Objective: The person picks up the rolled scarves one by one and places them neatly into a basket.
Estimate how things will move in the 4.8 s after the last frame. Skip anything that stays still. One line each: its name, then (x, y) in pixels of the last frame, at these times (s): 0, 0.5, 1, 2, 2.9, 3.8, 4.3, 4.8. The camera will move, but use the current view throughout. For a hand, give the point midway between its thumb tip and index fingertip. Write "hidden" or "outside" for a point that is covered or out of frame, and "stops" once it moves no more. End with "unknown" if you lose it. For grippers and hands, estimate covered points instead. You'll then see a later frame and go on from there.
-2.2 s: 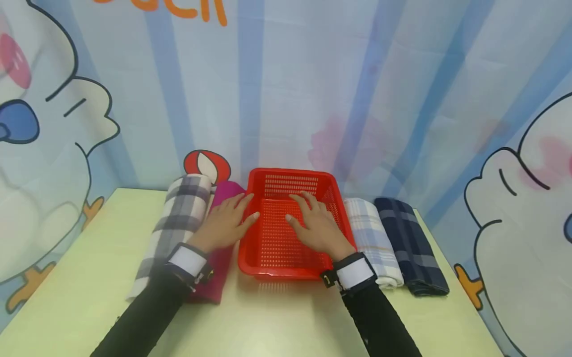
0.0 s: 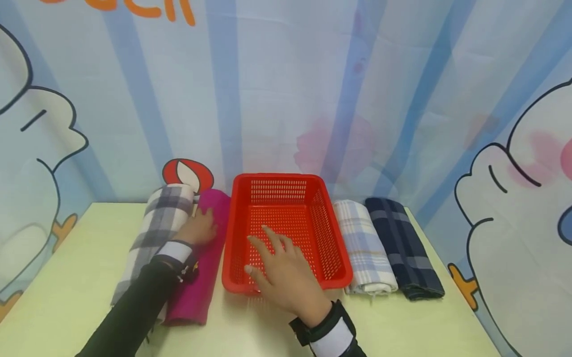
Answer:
magenta rolled scarf: (206, 257) (207, 257) (207, 258) (205, 257) (201, 256) (199, 251) (202, 244) (206, 239)
left hand: (218, 214) (220, 216) (220, 213) (221, 223) (223, 208) (223, 200) (225, 194) (227, 186)
right hand: (250, 246) (247, 252) (242, 254) (228, 261) (225, 257) (219, 248) (216, 241) (214, 244)

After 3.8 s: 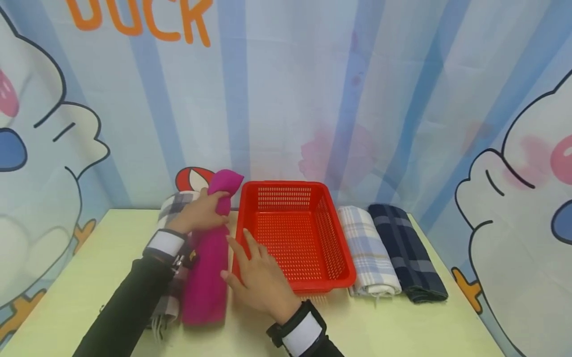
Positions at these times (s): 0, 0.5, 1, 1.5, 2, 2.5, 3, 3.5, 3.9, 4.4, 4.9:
magenta rolled scarf: (212, 249) (214, 242) (219, 236) (222, 229) (227, 222) (236, 219) (242, 221) (252, 224) (257, 226) (260, 228) (263, 228)
left hand: (232, 204) (234, 198) (237, 190) (240, 184) (246, 177) (252, 175) (257, 176) (266, 178) stops
right hand: (230, 247) (227, 240) (224, 243) (229, 232) (233, 228) (241, 228) (250, 231) (254, 238) (254, 243) (261, 240) (267, 238)

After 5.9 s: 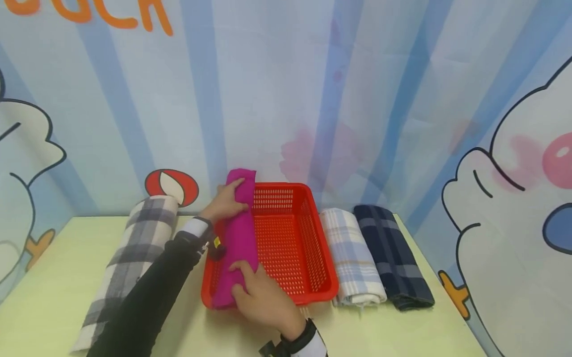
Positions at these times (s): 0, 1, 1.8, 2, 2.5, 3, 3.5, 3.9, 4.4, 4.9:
left hand: (249, 191) (248, 195) (243, 218) (247, 217) (250, 213) (248, 219) (250, 209) (246, 204) (228, 200) (207, 205)
right hand: (235, 270) (236, 275) (239, 279) (239, 281) (240, 283) (242, 284) (236, 280) (232, 274) (233, 261) (240, 250)

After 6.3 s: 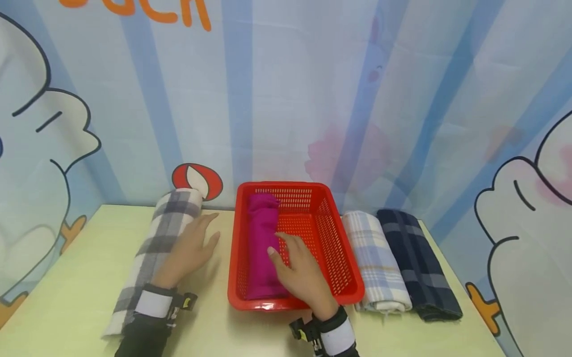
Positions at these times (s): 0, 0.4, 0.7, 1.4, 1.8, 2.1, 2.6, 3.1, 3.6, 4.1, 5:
gray and white checked rolled scarf: (158, 253) (158, 253) (158, 253) (167, 255) (166, 255) (166, 257) (166, 257) (165, 254) (166, 252) (167, 255) (175, 257)
left hand: (223, 220) (210, 218) (201, 219) (184, 222) (179, 229) (174, 236) (171, 238) (166, 239) (169, 235) (171, 238) (183, 244)
right hand: (272, 237) (269, 238) (264, 239) (261, 234) (261, 235) (259, 235) (260, 235) (268, 232) stops

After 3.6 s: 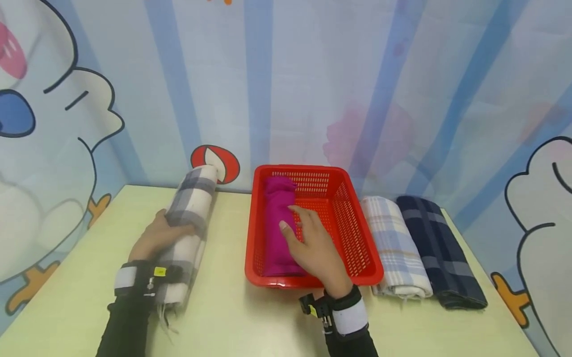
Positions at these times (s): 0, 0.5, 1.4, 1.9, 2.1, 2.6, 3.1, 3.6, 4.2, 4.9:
gray and white checked rolled scarf: (185, 232) (186, 235) (193, 238) (196, 237) (196, 231) (197, 222) (200, 213) (204, 206) (219, 203) (240, 206)
left hand: (188, 217) (190, 219) (201, 225) (204, 219) (199, 213) (199, 203) (198, 196) (201, 191) (217, 187) (234, 189)
right hand: (284, 213) (283, 214) (284, 214) (285, 213) (285, 213) (283, 214) (281, 215) (281, 214) (273, 215) (282, 209)

